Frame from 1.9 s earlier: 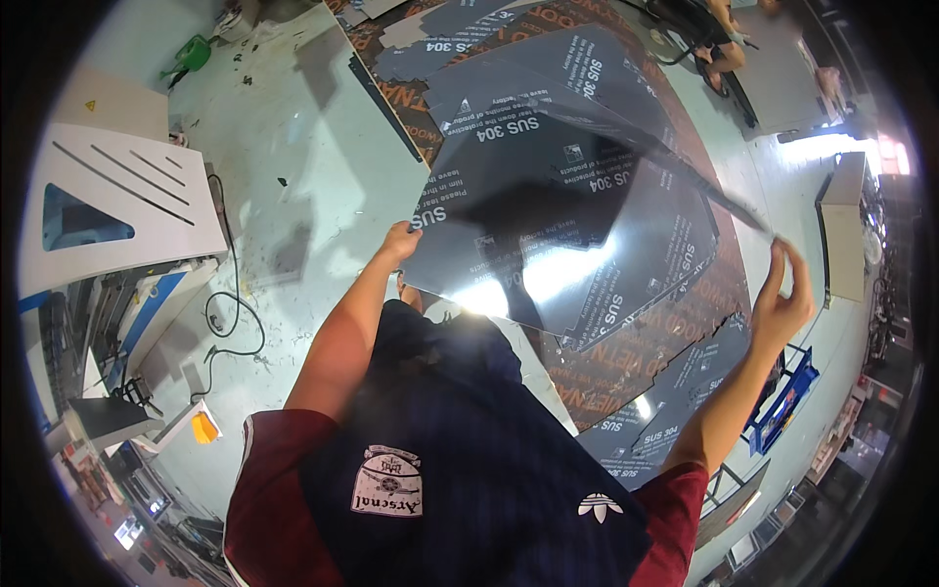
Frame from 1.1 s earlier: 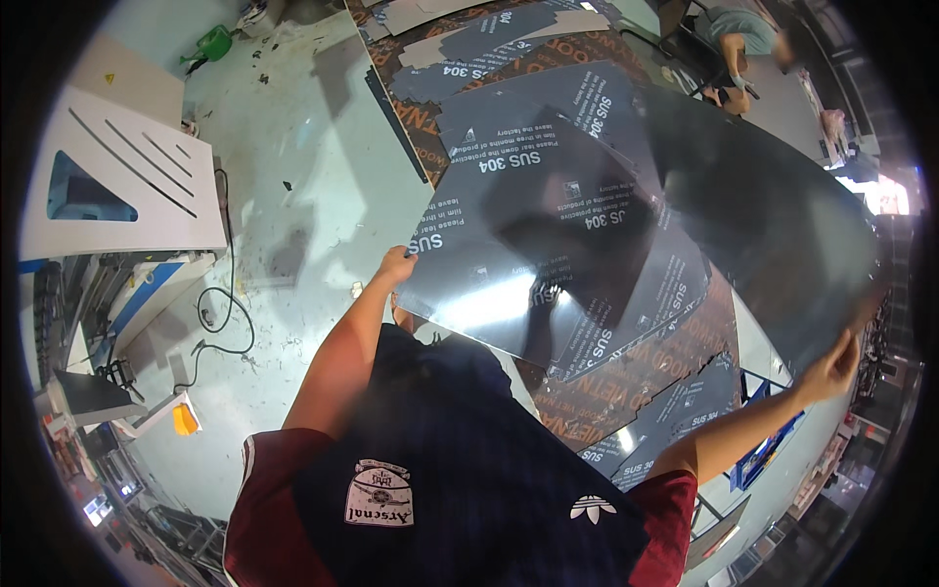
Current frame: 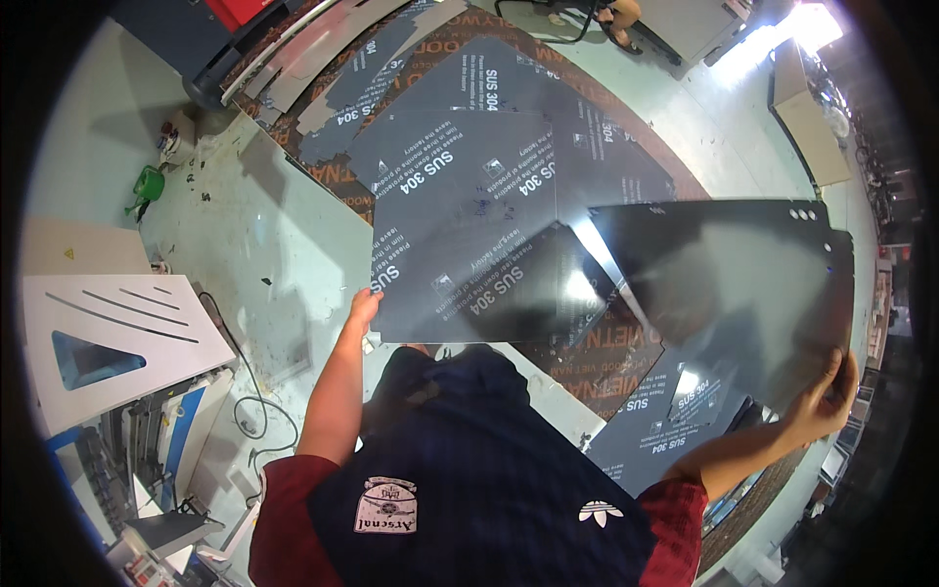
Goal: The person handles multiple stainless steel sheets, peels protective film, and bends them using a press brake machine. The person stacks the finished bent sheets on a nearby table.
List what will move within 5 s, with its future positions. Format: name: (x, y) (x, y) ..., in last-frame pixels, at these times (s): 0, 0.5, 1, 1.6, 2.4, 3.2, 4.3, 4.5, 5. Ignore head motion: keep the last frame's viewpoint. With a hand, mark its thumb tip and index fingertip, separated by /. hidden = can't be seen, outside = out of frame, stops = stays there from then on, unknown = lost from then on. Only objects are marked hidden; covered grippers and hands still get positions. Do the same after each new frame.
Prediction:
stainless steel sheet with notched corners and small holes: (734, 301) (460, 227) (451, 232) (455, 232) (453, 228) (448, 229) (724, 258) (734, 381) (666, 522)
left hand: (381, 292)/(378, 290) (375, 287)/(393, 293) (371, 287)/(390, 290) (379, 287)/(397, 292) (381, 282)/(400, 289) (380, 278)/(397, 284) (370, 278)/(378, 288) (363, 262)/(363, 271) (438, 333)/(449, 291)
right hand: (841, 352)/(848, 347) (499, 338)/(488, 322) (463, 350)/(457, 337) (469, 347)/(464, 337) (469, 341)/(465, 331) (467, 337)/(464, 328) (895, 316)/(896, 304) (836, 450)/(834, 446) outside

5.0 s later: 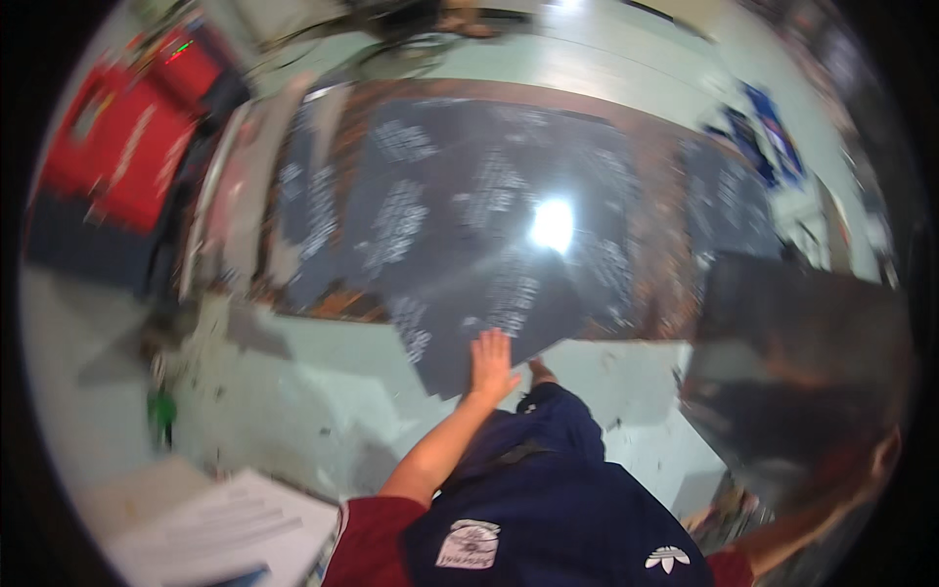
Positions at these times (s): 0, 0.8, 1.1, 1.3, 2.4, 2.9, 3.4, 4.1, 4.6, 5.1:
stainless steel sheet with notched corners and small holes: (800, 374) (703, 566) (708, 561) (711, 559) outside outside outside outside outside outside
steel sheet with dark SUS 304 protective film: (477, 286) (377, 217) (519, 234) (596, 325) (816, 494) hidden hidden hidden hidden hidden
left hand: (516, 376)/(502, 335) (409, 240)/(406, 226) (558, 124)/(201, 259) (841, 535)/outside unknown

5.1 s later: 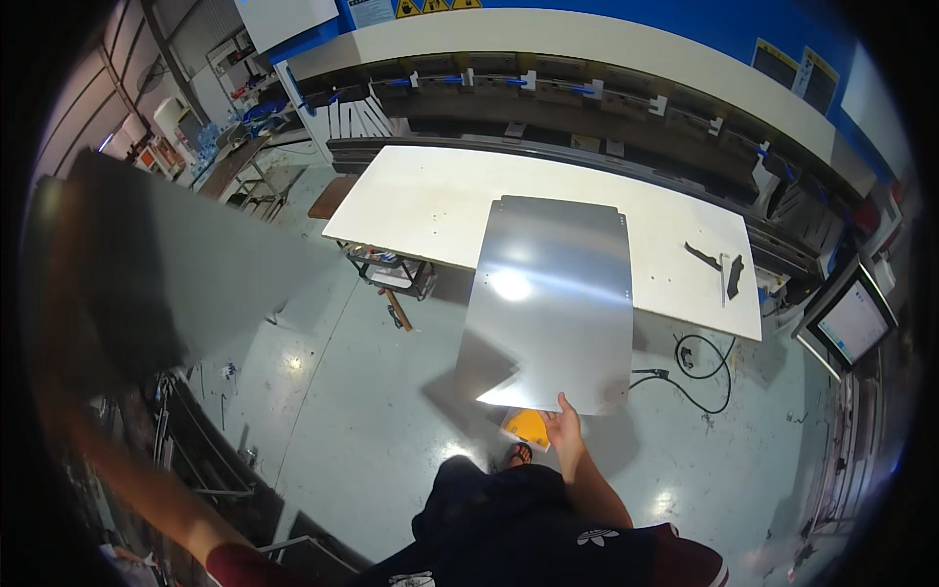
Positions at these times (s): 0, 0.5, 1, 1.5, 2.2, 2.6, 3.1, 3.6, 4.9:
stainless steel sheet with notched corners and small holes: (550, 301) (553, 283) (553, 287) (550, 260) (549, 258) (551, 262) (573, 229) (571, 237) (569, 236)
steel sheet with dark SUS 304 protective film: (183, 271) (378, 230) (380, 265) (397, 264) (391, 241) stops
right hand: (561, 391)/(552, 390) (576, 379)/(568, 375) (568, 383)/(565, 376) (554, 341)/(564, 340) (543, 349)/(549, 355) (541, 350)/(557, 362) (576, 325)/(585, 337) (562, 315)/(570, 320) (577, 306)/(589, 312)

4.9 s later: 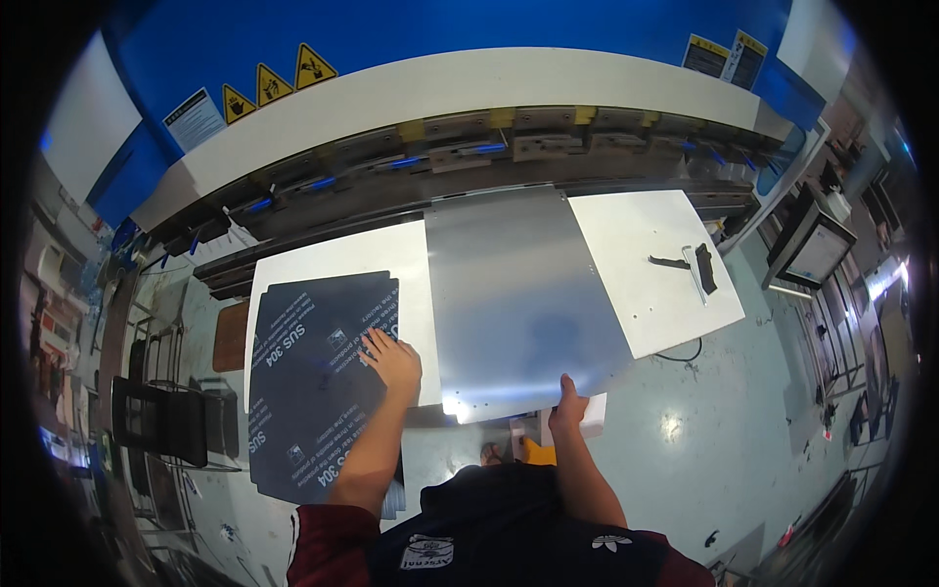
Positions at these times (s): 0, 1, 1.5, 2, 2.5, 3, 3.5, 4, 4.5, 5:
stainless steel sheet with notched corners and small holes: (521, 298) (522, 298) (525, 288) (524, 225) (524, 218) (533, 256) (521, 301) (520, 299) (521, 297) hidden
right hand: (564, 376)/(575, 371) (567, 375)/(575, 369) (568, 349)/(574, 343) (581, 216)/(557, 220) (583, 215)/(559, 215) (583, 267)/(564, 265) (556, 375)/(561, 368) stops

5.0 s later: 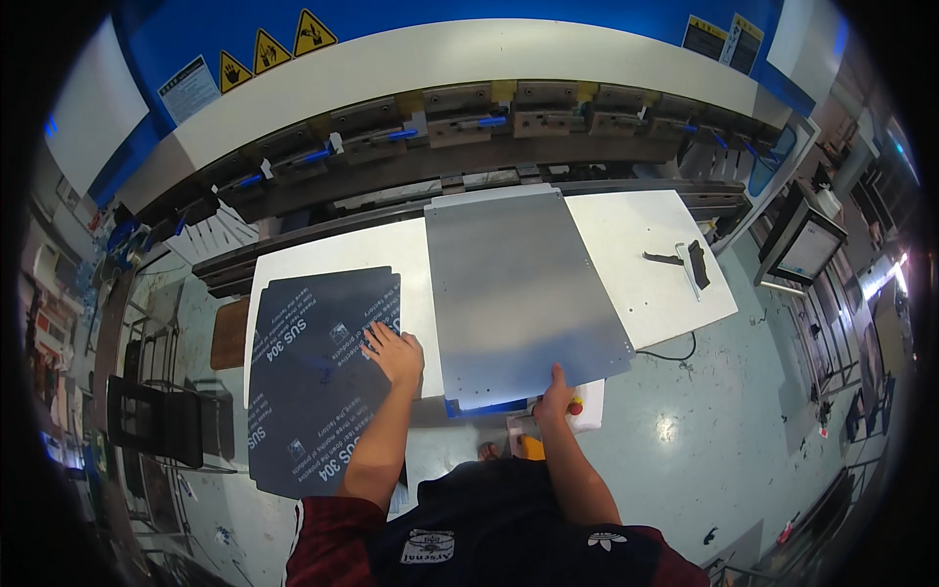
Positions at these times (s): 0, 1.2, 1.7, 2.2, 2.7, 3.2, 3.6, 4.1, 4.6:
stainless steel sheet with notched corners and small holes: hidden (520, 293) (520, 293) (520, 293) (528, 230) (520, 185) (502, 180) (508, 156) (545, 265)

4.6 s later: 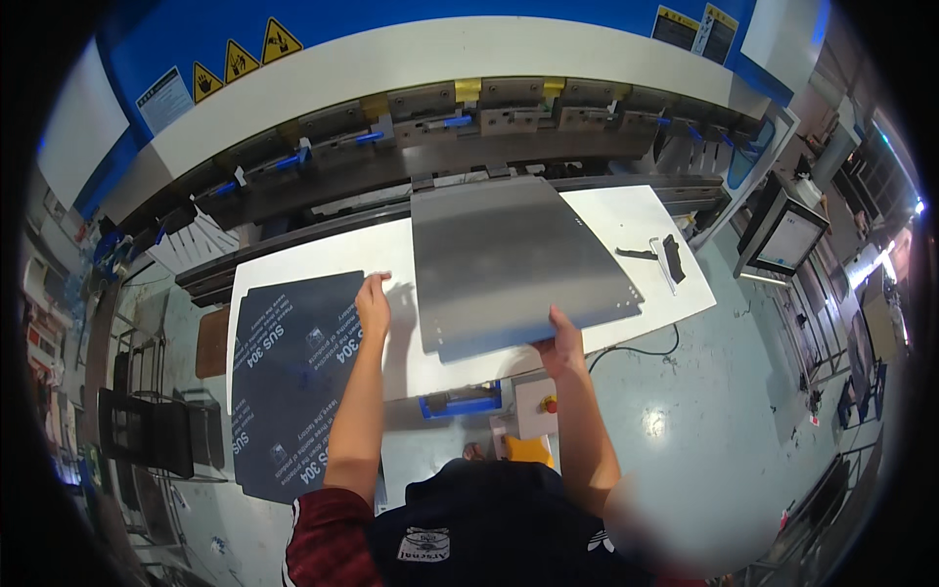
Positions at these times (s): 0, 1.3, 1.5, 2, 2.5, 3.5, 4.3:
stainless steel sheet with notched corners and small holes: (514, 264) (492, 298) (493, 293) stops
left hand: (372, 277)/(386, 278) (387, 328)/(383, 325) unknown
right hand: (549, 306)/(539, 301) (525, 366)/(523, 361) stops

